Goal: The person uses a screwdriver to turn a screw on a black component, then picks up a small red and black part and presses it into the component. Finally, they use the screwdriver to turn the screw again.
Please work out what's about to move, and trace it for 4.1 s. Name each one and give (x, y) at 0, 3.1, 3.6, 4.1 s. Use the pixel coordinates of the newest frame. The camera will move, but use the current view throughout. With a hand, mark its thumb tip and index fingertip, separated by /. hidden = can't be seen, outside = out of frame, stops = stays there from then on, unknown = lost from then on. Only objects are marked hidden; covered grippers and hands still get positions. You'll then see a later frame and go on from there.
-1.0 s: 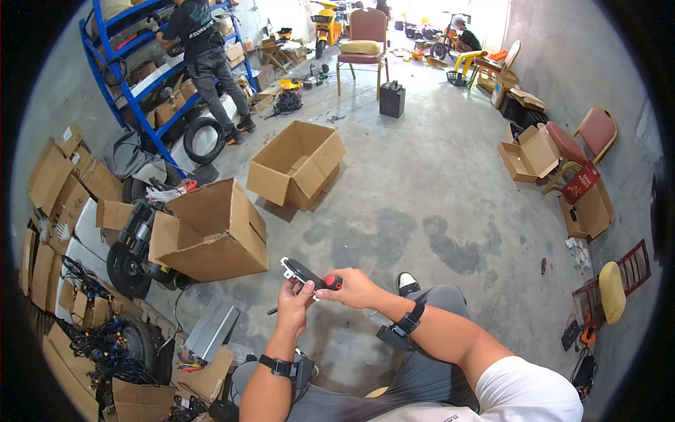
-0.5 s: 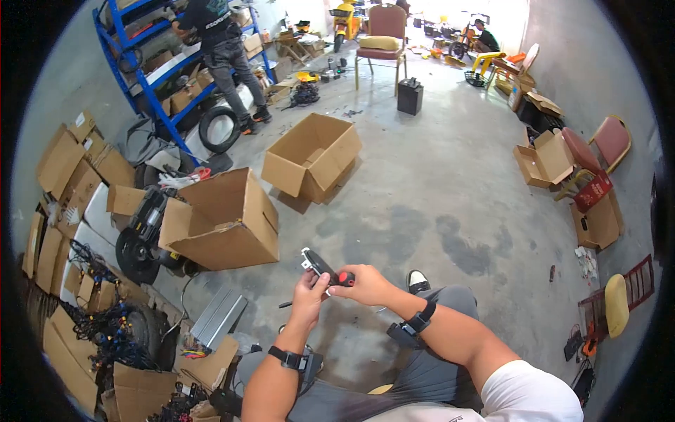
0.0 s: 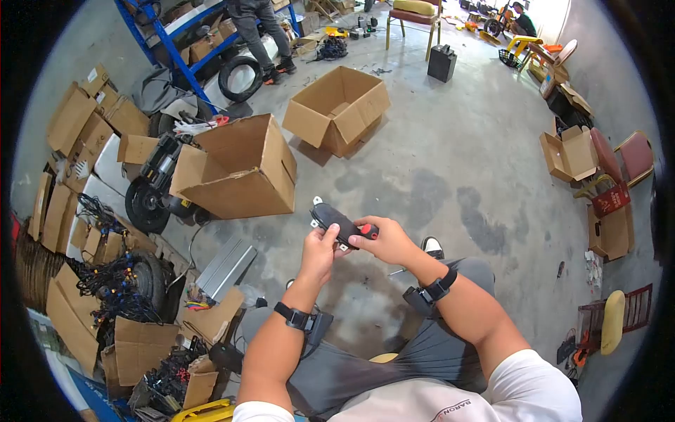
black oval component with metal tabs: (334, 223) hidden hidden (362, 200)
red and black screwdriver: (369, 232) hidden hidden (391, 241)

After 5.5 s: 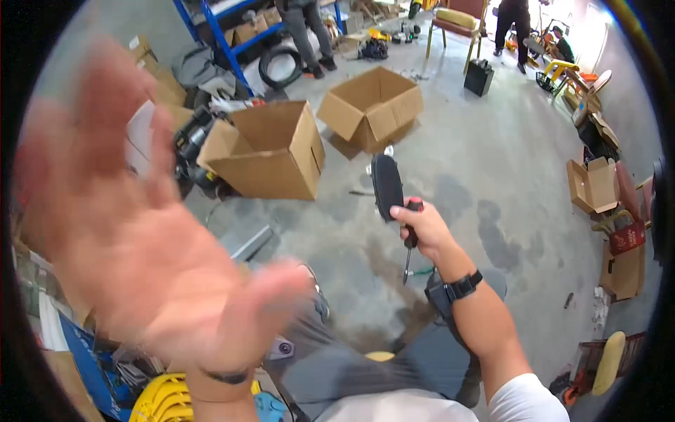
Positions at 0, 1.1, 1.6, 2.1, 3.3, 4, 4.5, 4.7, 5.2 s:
black oval component with metal tabs: (387, 186) (354, 202) (361, 210) stops
red and black screwdriver: (411, 235) (393, 237) (388, 226) (389, 223) (390, 219) (394, 219) (384, 226) stops
left hand: (279, 268)/(138, 128) (346, 201)/(360, 183) (364, 216)/(360, 196) (366, 217)/(359, 196) (364, 214)/(362, 202) (366, 216)/(359, 197) (362, 207)/(362, 195) (362, 207)/(361, 192) (360, 208)/(353, 198)
right hand: (393, 211)/(396, 210) (375, 219)/(368, 219) (366, 242)/(375, 222) (370, 239)/(378, 219) (370, 231)/(383, 209) (374, 228)/(381, 205) (371, 236)/(380, 212) (370, 234)/(379, 209) (381, 229)/(385, 199)

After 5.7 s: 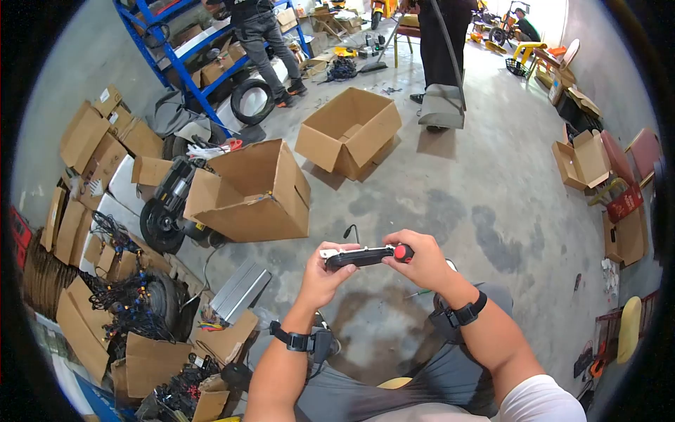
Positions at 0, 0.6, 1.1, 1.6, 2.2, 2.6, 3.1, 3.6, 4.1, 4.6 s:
black oval component with metal tabs: (356, 256) (354, 251) (322, 240) (328, 241) (331, 244) (333, 244) (334, 245) (328, 244) stops
red and black screwdriver: (403, 254) (407, 245) (411, 236) (405, 239) (395, 238) (394, 238) (394, 239) (383, 247) (388, 245) (382, 248)
left hand: (355, 267)/(344, 251) (346, 253)/(342, 243) (315, 242)/(314, 240) (320, 243)/(319, 240) (325, 244)/(325, 243) (327, 245)/(327, 244) (327, 245)/(328, 245) (324, 246)/(323, 244) stops
right hand: (388, 259)/(388, 240) (393, 252)/(398, 230) (402, 238)/(408, 225) (409, 230)/(413, 218) (405, 235)/(408, 220) (402, 237)/(406, 220) (400, 239)/(405, 221) (396, 256)/(404, 232) (403, 254)/(416, 234) (395, 253)/(405, 235)

